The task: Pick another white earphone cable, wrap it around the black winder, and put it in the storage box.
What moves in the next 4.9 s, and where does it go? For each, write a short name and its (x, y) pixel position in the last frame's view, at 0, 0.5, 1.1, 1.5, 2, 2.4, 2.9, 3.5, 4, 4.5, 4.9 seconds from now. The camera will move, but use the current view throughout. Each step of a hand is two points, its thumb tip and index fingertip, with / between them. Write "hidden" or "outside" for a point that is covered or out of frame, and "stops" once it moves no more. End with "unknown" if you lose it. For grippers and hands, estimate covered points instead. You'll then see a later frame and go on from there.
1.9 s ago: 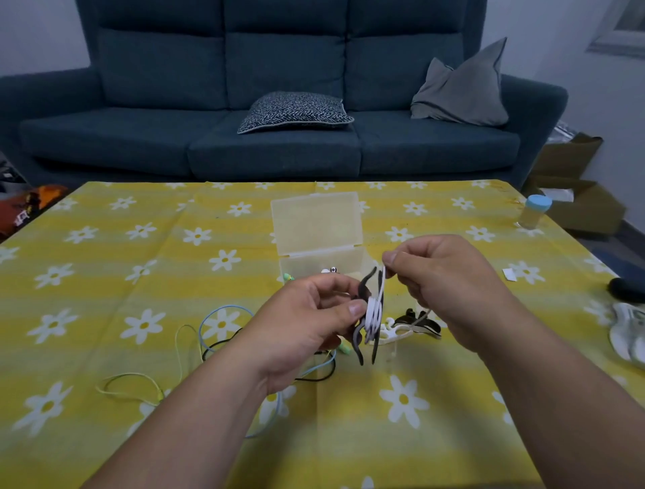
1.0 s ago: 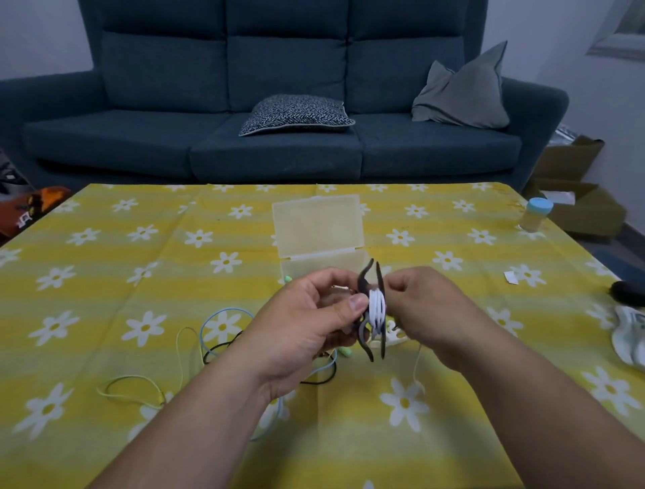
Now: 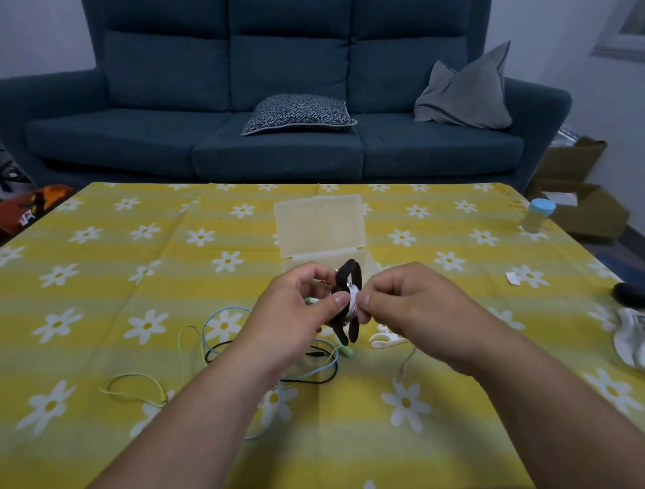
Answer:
black cable winder: (347, 300) (376, 325) (330, 276) (324, 287) (350, 298) (357, 309) (357, 316) (332, 295) (338, 288) stops
white earphone cable: (353, 301) (382, 326) (334, 277) (334, 289) (331, 300) (345, 305) (355, 303) (333, 283) (335, 278) (339, 284) (334, 281)
left hand: (346, 296)/(348, 286) (374, 314)/(382, 305) (322, 269)/(322, 264) (323, 282)/(321, 278) (361, 302)/(367, 290) (359, 320)/(365, 301) (359, 323)/(367, 305) (358, 291)/(355, 274) (337, 282)/(344, 269) (332, 278)/(337, 273) (336, 280)/(336, 273)
right hand: (357, 296)/(363, 327) (382, 263)/(390, 287) (346, 318)/(341, 346) (342, 323)/(341, 348) (376, 286)/(374, 291) (378, 287)/(375, 292) (368, 289)/(370, 292) (351, 281)/(345, 283) (350, 281)/(346, 278) (349, 286)/(343, 282) (341, 288)/(348, 287)

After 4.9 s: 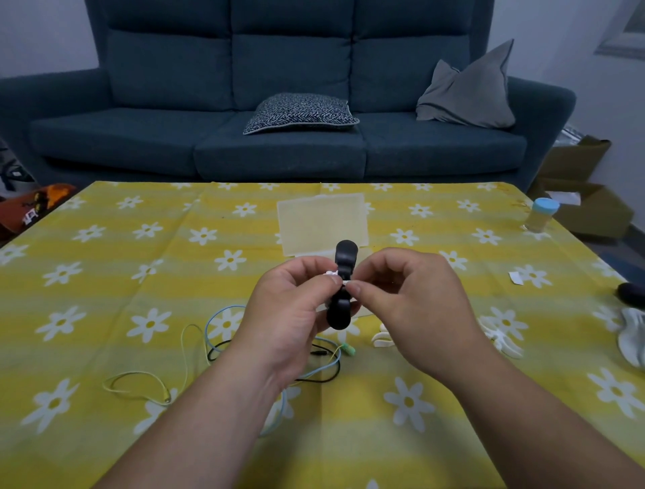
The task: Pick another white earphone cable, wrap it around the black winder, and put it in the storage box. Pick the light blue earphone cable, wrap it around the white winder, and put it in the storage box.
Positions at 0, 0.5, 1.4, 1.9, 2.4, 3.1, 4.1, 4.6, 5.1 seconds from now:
black cable winder: (343, 285) (345, 285) (355, 284) (343, 289) (320, 280) (334, 248) (356, 269) (349, 277) (350, 277)
white earphone cable: (338, 279) (342, 281) (341, 285) (339, 282) (333, 283) (329, 256) (352, 279) (342, 284) (343, 287)
left hand: (340, 279)/(340, 271) (341, 281)/(342, 274) (348, 293)/(346, 265) (336, 291)/(332, 268) (329, 280)/(309, 268) (310, 254)/(306, 250) (287, 262)/(287, 252) (288, 262)/(288, 252) (269, 257)/(267, 248)
right hand: (344, 287)/(352, 286) (352, 288)/(357, 290) (357, 292)/(368, 299) (346, 287)/(359, 288) (314, 303)/(320, 278) (330, 256)/(338, 231) (367, 272)/(370, 264) (356, 281)/(356, 285) (365, 274)/(364, 278)

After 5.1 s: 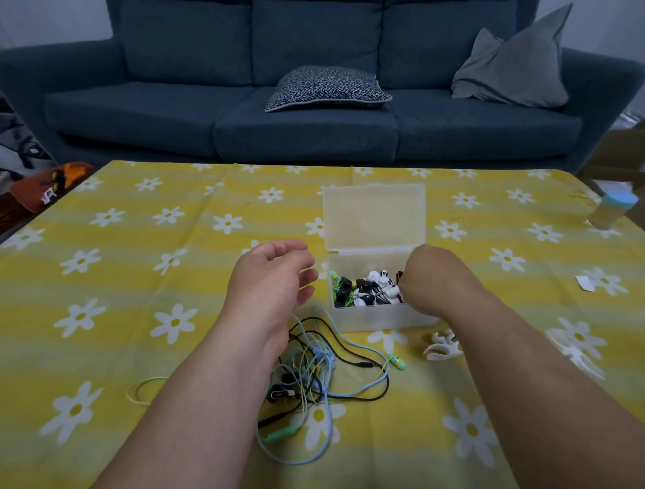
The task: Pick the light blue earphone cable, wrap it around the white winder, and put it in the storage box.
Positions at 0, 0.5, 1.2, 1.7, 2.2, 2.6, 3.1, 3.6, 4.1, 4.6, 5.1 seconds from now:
black cable winder: (400, 279) (400, 283) (412, 286) stops
white earphone cable: (394, 291) (402, 294) (418, 298) stops
light blue earphone cable: (316, 363) (316, 363) (326, 285) (352, 229) (362, 254) (371, 325) (373, 271) (385, 294) (374, 318) (449, 384) (438, 417)
black earphone cable: (297, 383) (297, 383) (297, 383) (297, 383) (261, 383) (290, 395) (290, 395) (294, 378) (314, 389) (289, 376) (312, 386)
light green earphone cable: (292, 408) (292, 408) (292, 408) (292, 408) (264, 405) (282, 441) (282, 441) (284, 417) (311, 434) (261, 395) (161, 410)
left hand: (314, 257)/(313, 246) (301, 257)/(300, 244) (327, 281)/(314, 295) (169, 226)/(190, 267) (135, 227)/(137, 254) (344, 275)/(344, 271) (340, 286)/(336, 291) (317, 308)/(319, 305) (331, 297)/(333, 306) (203, 317)/(215, 297) (333, 360)/(342, 330)
right hand: (419, 277)/(421, 283) (416, 262)/(413, 264) (313, 319)/(317, 328) (531, 201)/(515, 258) (555, 256)/(566, 269) (472, 357)/(448, 330) (436, 221)/(438, 275) (496, 215)/(521, 237) (406, 276)/(427, 289) (527, 266)/(548, 276) (485, 356)/(515, 368)

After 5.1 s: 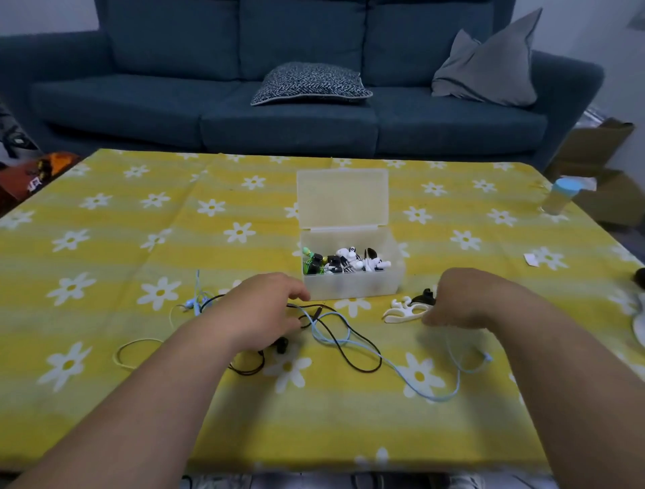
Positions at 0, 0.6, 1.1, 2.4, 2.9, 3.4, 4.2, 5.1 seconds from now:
light blue earphone cable: (388, 363) (338, 338) (393, 222) (370, 261) (333, 258) (363, 258) (357, 239) (352, 288)
black earphone cable: (282, 341) (282, 343) (279, 342) (255, 338) (267, 346) (280, 323) (303, 305) (302, 309)
light green earphone cable: (141, 348) (141, 348) (141, 348) (240, 334) (269, 343) (292, 333) (322, 327) (311, 327)
left hand: (300, 317)/(310, 294) (311, 316)/(300, 321) (282, 325)/(274, 325) (257, 256)/(273, 264) (297, 283)/(317, 273) (303, 279)/(298, 273) (259, 279)/(254, 286) (311, 263)/(299, 260)
right hand: (430, 313)/(451, 319) (362, 341)/(363, 349) (457, 205)/(472, 221) (477, 261)/(481, 275) (338, 243)/(339, 273) (416, 199)/(436, 217) (391, 215)/(387, 231) (363, 261)/(381, 247)

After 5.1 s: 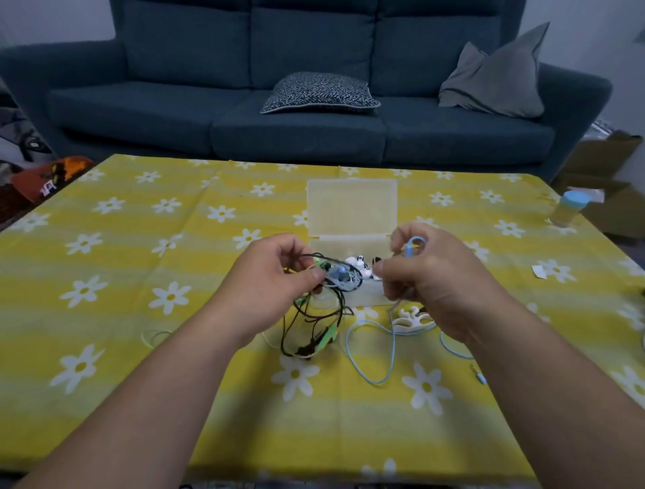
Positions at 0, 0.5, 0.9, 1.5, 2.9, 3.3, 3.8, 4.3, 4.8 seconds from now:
light blue earphone cable: (363, 297) (358, 288) (353, 283) (353, 282) (357, 284) (358, 286) (360, 282) (361, 280) (356, 278)
black earphone cable: (312, 318) (316, 318) (319, 313) (325, 314) (331, 314) (337, 322) (336, 322) (337, 319) (323, 316)
light green earphone cable: (322, 336) (314, 336) (323, 338) (328, 339) (334, 339) (341, 347) (341, 345) (347, 339) (328, 342)
left hand: (321, 272)/(311, 269) (329, 256)/(338, 260) (328, 257)/(332, 257) (347, 265)/(349, 263) (342, 256)/(341, 258) (348, 262)/(350, 262) (349, 272)/(343, 266) (345, 271)/(347, 269) (340, 263)/(349, 253)
right hand: (374, 271)/(392, 258) (362, 262)/(368, 271) (357, 264)/(362, 272) (348, 269)/(358, 286) (362, 268)/(364, 270) (355, 278)/(359, 283) (363, 268)/(362, 281) (376, 263)/(373, 267) (366, 264)/(356, 270)

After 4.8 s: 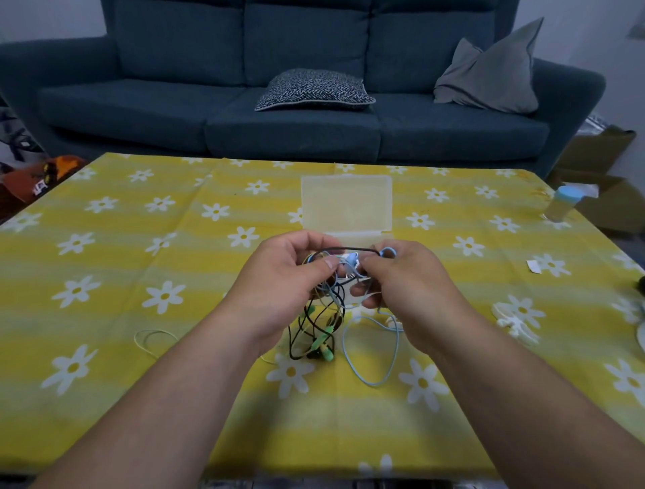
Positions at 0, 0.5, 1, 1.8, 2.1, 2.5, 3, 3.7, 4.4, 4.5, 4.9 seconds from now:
light blue earphone cable: (351, 274) (348, 275) (347, 288) (347, 283) (345, 279) (347, 280) (345, 277) (347, 284) (350, 282) stops
black earphone cable: (317, 313) (318, 313) (316, 308) (326, 312) (327, 308) (328, 311) (327, 311) (326, 322) (326, 312) stops
left hand: (334, 259)/(343, 249) (324, 256)/(334, 260) (314, 251)/(319, 250) (336, 260)/(337, 260) (331, 255)/(332, 254) (341, 271)/(342, 257) (327, 264)/(332, 252) (342, 271)/(346, 263) (330, 261)/(338, 244) (333, 266)/(341, 247) (334, 272)/(345, 254)
right hand: (360, 260)/(351, 267) (355, 259)/(351, 275) (370, 243)/(361, 246) (343, 271)/(347, 276) (343, 268)/(350, 275) (346, 265)/(348, 273) (342, 266)/(340, 277) (344, 266)/(344, 283) (349, 260)/(356, 274) (351, 257)/(364, 274) (353, 254)/(350, 263)

